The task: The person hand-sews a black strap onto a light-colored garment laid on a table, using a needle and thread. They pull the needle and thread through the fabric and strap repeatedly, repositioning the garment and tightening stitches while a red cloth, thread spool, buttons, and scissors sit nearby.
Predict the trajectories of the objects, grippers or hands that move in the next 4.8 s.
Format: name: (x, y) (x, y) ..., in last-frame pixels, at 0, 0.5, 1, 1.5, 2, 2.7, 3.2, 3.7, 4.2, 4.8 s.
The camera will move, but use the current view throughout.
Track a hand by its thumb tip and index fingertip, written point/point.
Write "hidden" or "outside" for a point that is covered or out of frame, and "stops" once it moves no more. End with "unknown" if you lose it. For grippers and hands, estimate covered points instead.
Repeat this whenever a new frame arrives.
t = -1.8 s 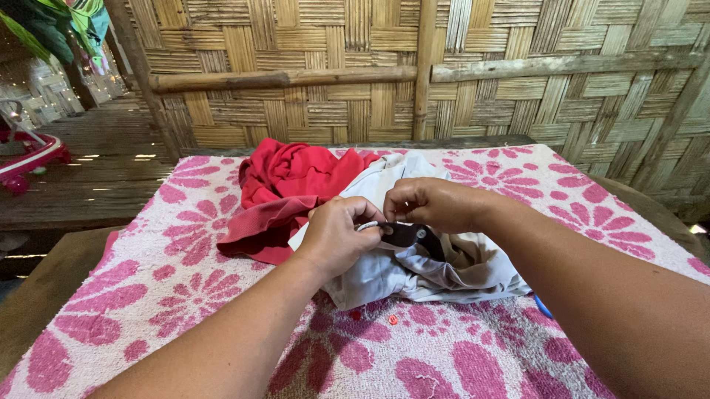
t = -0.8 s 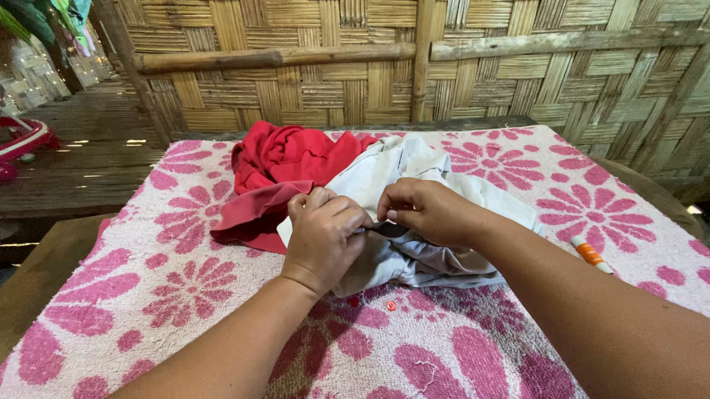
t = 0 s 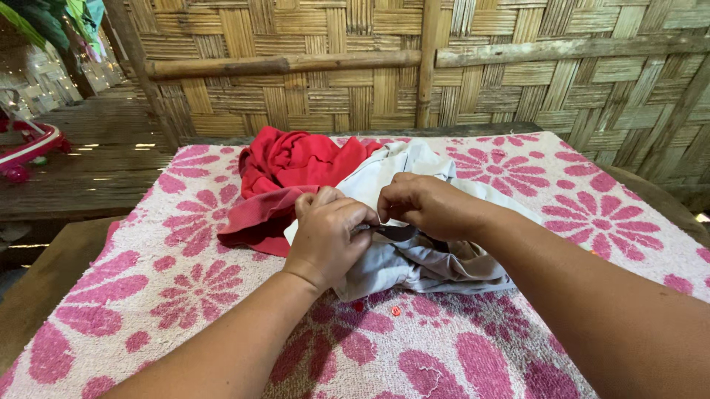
sewing needle with thread: (380, 223) (386, 219) (390, 217) (396, 216) (393, 210) (377, 177) (491, 180) hidden hidden hidden
left hand: (367, 234)/(371, 226) (373, 230)/(375, 221) (380, 226)/(380, 221) (384, 230)/(388, 225) (384, 216)/(378, 204) (375, 221)/(370, 207) (360, 228)/(357, 224) (362, 224)/(362, 220) (365, 228)/(364, 223) (371, 223)/(363, 222)
right hand: (401, 218)/(387, 219) (406, 215)/(391, 218) (405, 219)/(392, 223) (399, 224)/(397, 211) (403, 223)/(402, 212) (384, 185)/(387, 183) (488, 183)/(494, 180) (401, 222)/(393, 210) (421, 209)/(422, 204) (410, 216)/(399, 205)

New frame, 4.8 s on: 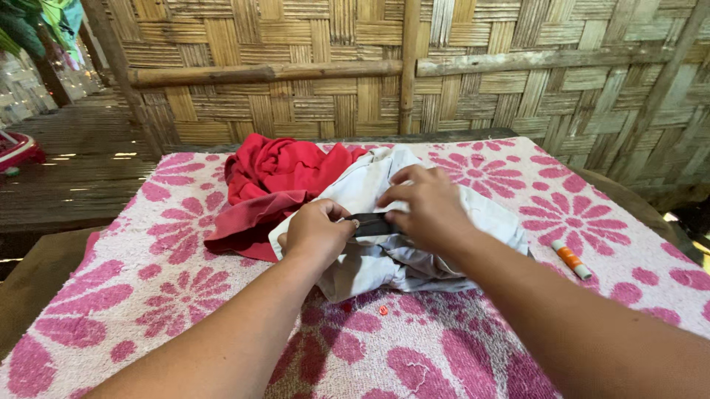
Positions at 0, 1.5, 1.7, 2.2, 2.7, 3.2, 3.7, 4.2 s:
sewing needle with thread: hidden hidden hidden hidden hidden (472, 203) (475, 211) (414, 179)
left hand: (357, 224)/(349, 224) (352, 222)/(343, 209) (354, 221)/(343, 206) (349, 223)/(337, 209) (350, 218)/(340, 208) (350, 220)/(339, 221) stops
right hand: (394, 216)/(383, 207) (376, 223)/(369, 212) (373, 218)/(370, 213) (388, 246)/(385, 240) (418, 218)/(413, 214) (472, 203)/(484, 209) (481, 209)/(490, 223) (416, 177)/(417, 180)

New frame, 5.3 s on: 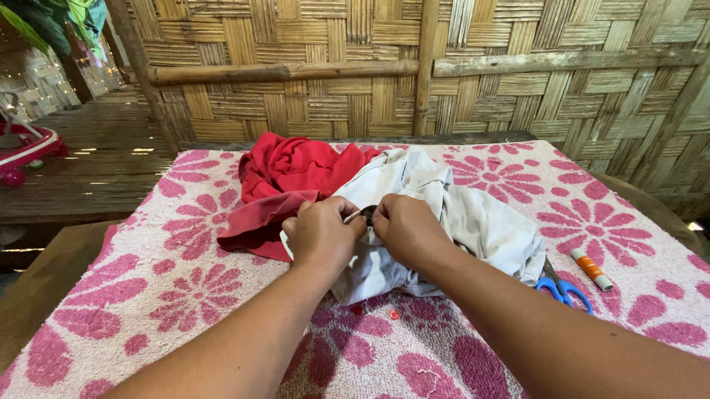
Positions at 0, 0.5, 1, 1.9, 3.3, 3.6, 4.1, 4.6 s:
light-colored garment with black buttoned strap: (427, 219) (427, 220) (432, 221) (413, 230) stops
sewing needle with thread: (371, 215) (366, 212) (371, 208) (373, 204) (453, 171) (433, 184) (398, 205) (407, 186)
left hand: (364, 223)/(355, 218) (362, 226)/(355, 216) (361, 216)/(357, 212) (369, 215)/(370, 206) (372, 220)/(372, 215) stops
right hand: (376, 218)/(381, 223) (370, 210)/(376, 217) (379, 213)/(385, 203) (376, 203)/(376, 207) (457, 182)/(458, 178) (469, 195)/(467, 178) (406, 210)/(403, 207) (428, 196)/(413, 188)

